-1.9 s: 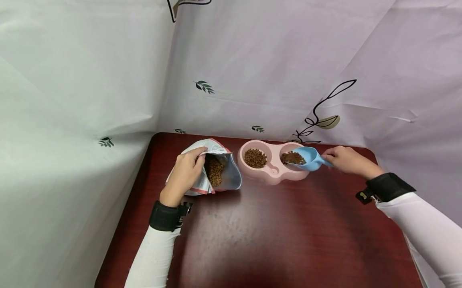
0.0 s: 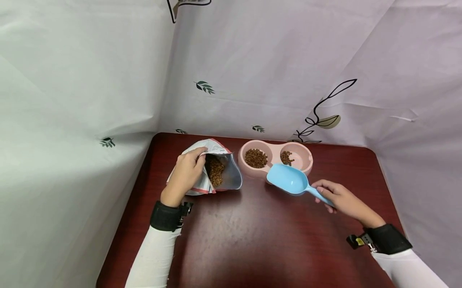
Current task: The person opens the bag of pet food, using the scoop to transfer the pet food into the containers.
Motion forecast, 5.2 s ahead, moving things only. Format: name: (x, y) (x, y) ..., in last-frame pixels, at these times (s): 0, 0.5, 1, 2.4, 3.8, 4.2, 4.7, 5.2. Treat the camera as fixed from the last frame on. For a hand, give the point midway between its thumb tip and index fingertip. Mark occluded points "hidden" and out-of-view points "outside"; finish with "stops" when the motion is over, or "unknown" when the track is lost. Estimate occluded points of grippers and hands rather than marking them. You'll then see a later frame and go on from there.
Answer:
light blue plastic scoop: (293, 182) (314, 180) (338, 178) (331, 182) stops
left hand: (206, 151) (207, 151) (207, 152) (208, 152) (212, 156) (214, 159) (210, 195) (211, 198)
right hand: (317, 191) (333, 199) (339, 195) (333, 201) (243, 162) (234, 164) (236, 164) (239, 166)

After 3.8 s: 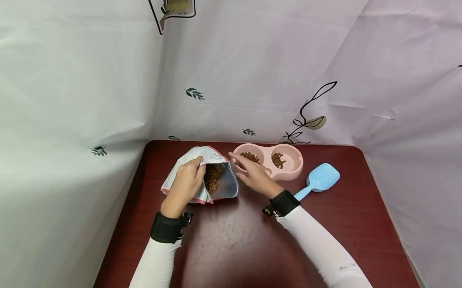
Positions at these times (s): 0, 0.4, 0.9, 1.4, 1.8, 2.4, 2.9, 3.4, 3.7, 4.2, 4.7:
red and white pet food bag: (201, 175) (201, 176) (201, 177) (202, 179) (203, 180) (210, 191) (217, 197) (233, 190) (241, 183) stops
left hand: (204, 159) (205, 162) (203, 198) (204, 201) (203, 197) (193, 204) (193, 201) (210, 179) (216, 167) (215, 156) (216, 155)
right hand: (234, 165) (226, 167) (228, 166) (230, 168) (231, 170) (235, 169) (247, 172) (269, 167) (273, 159) (277, 155) (278, 154)

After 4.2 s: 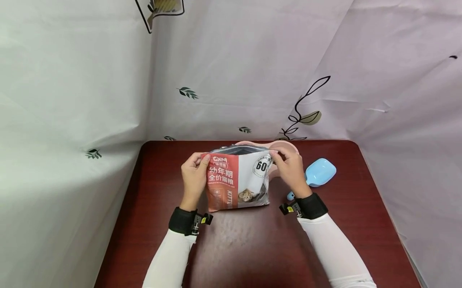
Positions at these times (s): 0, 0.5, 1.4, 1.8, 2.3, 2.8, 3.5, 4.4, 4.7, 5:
left hand: (210, 155) (211, 154) (218, 156) (225, 154) (225, 154) (226, 151) (235, 157) (237, 153) (240, 156) (242, 158)
right hand: (272, 152) (273, 151) (267, 153) (264, 150) (257, 150) (255, 151) (255, 153) (249, 156) stops

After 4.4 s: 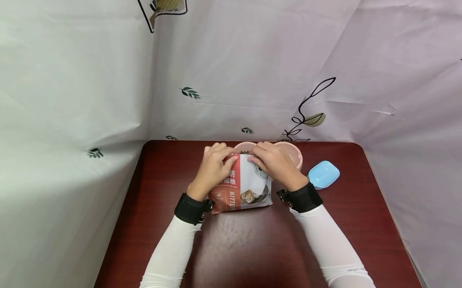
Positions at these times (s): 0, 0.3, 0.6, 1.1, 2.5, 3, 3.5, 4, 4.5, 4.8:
red and white pet food bag: (240, 182) (241, 183) (241, 182) (240, 183) (229, 183) stops
left hand: (239, 155) (242, 158) (244, 159) (243, 160) (216, 164) (215, 166) (222, 165) (221, 165) (222, 165) (225, 162)
right hand: (251, 158) (252, 159) (251, 158) (249, 160) (253, 168) (255, 169) (251, 163) (244, 164) (245, 169) (244, 168)

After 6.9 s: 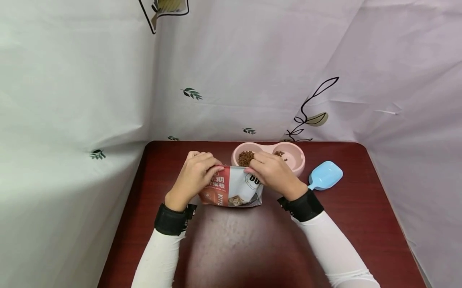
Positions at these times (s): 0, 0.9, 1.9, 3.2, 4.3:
left hand: (223, 169) (209, 171) (210, 170) (210, 172) (219, 170)
right hand: (250, 172) (267, 175) (263, 174) (258, 175) (254, 175)

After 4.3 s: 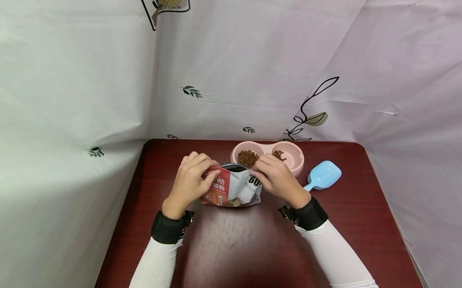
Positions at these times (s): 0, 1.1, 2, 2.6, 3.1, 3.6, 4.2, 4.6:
left hand: (219, 168) (224, 169) (225, 171) (229, 171) stops
right hand: (254, 174) (247, 174) (245, 173) (245, 174) (243, 174) (241, 175) (235, 174) (237, 173)

